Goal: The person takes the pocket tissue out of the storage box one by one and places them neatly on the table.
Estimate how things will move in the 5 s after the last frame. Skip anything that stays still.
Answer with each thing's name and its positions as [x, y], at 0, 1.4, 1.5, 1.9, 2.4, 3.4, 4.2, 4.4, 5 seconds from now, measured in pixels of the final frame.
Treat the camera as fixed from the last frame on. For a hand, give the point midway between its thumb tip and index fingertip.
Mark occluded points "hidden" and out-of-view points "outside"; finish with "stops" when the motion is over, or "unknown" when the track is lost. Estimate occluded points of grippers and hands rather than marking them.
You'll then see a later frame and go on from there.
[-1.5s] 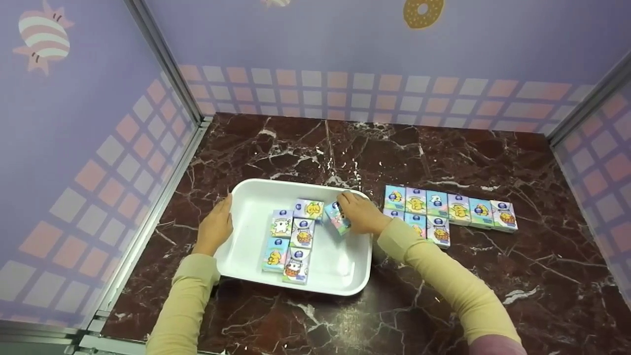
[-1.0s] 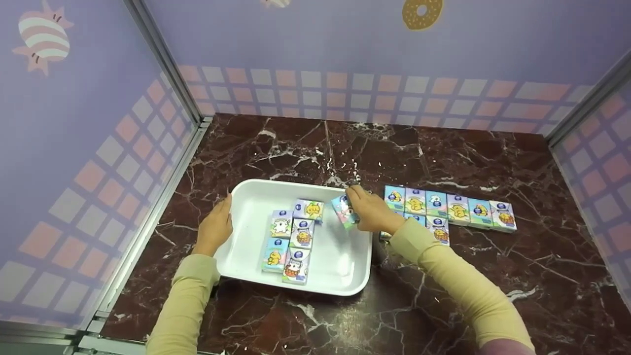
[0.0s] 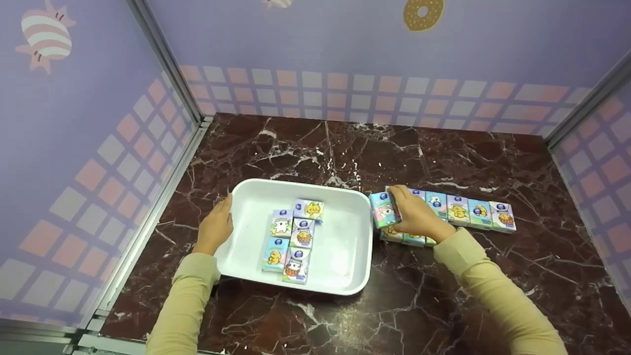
blue tissue pack with white cat: [383, 209] [449, 224] [452, 225] [459, 233] stops
right hand: [387, 204] [453, 221] [456, 223] [463, 230] [463, 232] [459, 229] [414, 214] [403, 215] [365, 221]

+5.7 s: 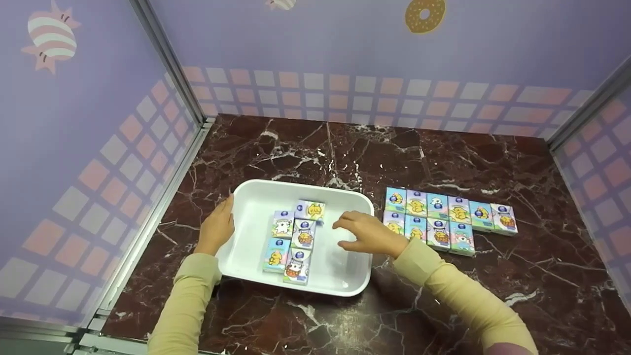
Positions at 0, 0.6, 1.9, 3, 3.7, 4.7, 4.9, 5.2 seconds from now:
purple tissue pack with cat in basket: [297, 266] [297, 266] [296, 266] [295, 268] [301, 262] [326, 242] [332, 238] [344, 231]
right hand: [332, 232] [317, 242] [299, 264] [301, 269] [304, 259] [328, 236] [333, 232] [346, 224]

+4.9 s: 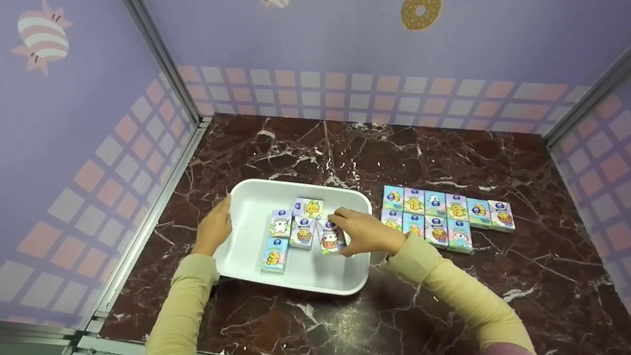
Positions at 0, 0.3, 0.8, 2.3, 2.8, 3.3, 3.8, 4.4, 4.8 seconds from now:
purple tissue pack with cat in basket: [330, 237] [342, 229] [367, 220] [443, 219] [463, 220] [481, 227] [484, 235] stops
right hand: [330, 230] [343, 223] [368, 212] [444, 212] [465, 216] [483, 223] [487, 230] [483, 232] [480, 229]

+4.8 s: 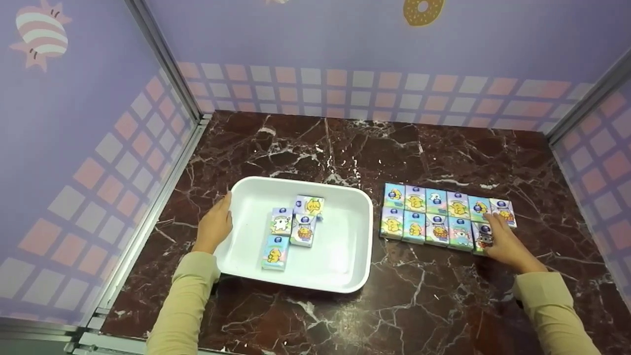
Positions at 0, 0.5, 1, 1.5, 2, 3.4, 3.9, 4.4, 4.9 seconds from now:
right hand: [482, 228] [475, 221] [448, 211] [423, 208] [396, 207] [328, 200] [311, 207] [299, 219] [297, 225]

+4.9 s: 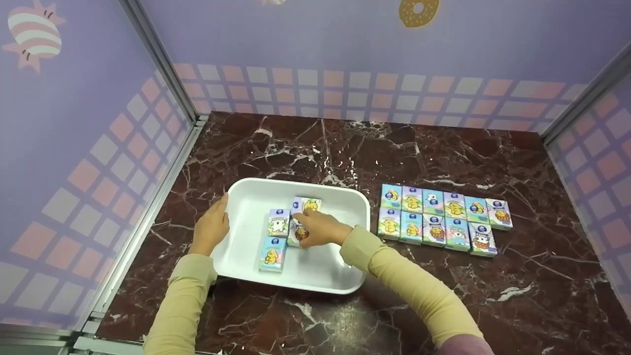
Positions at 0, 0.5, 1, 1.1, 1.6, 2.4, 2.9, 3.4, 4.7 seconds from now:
purple tissue pack with yellow chick in basket: [300, 232] [300, 232] [300, 231] [300, 231] [299, 233] [301, 234] [305, 233] [317, 223] [375, 197]
right hand: [294, 226] [297, 231] [296, 232] [297, 232] [297, 232] [303, 233] [306, 229] [316, 220] [374, 190]

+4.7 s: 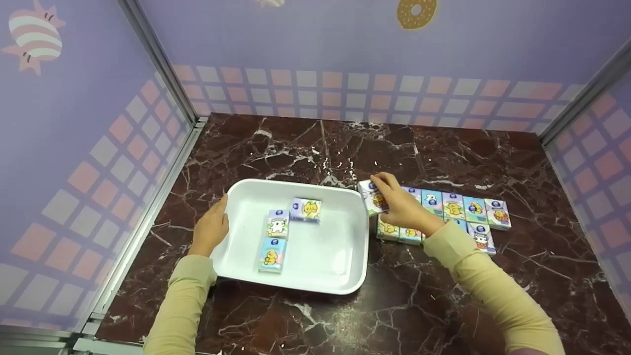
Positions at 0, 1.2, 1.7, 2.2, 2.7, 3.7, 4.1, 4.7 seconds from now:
purple tissue pack with yellow chick in basket: [374, 197] [445, 212] [468, 221] [489, 228] [501, 236] [502, 240] stops
right hand: [373, 190] [444, 208] [471, 217] [493, 226] [504, 231] [502, 236] [500, 233] [479, 221]

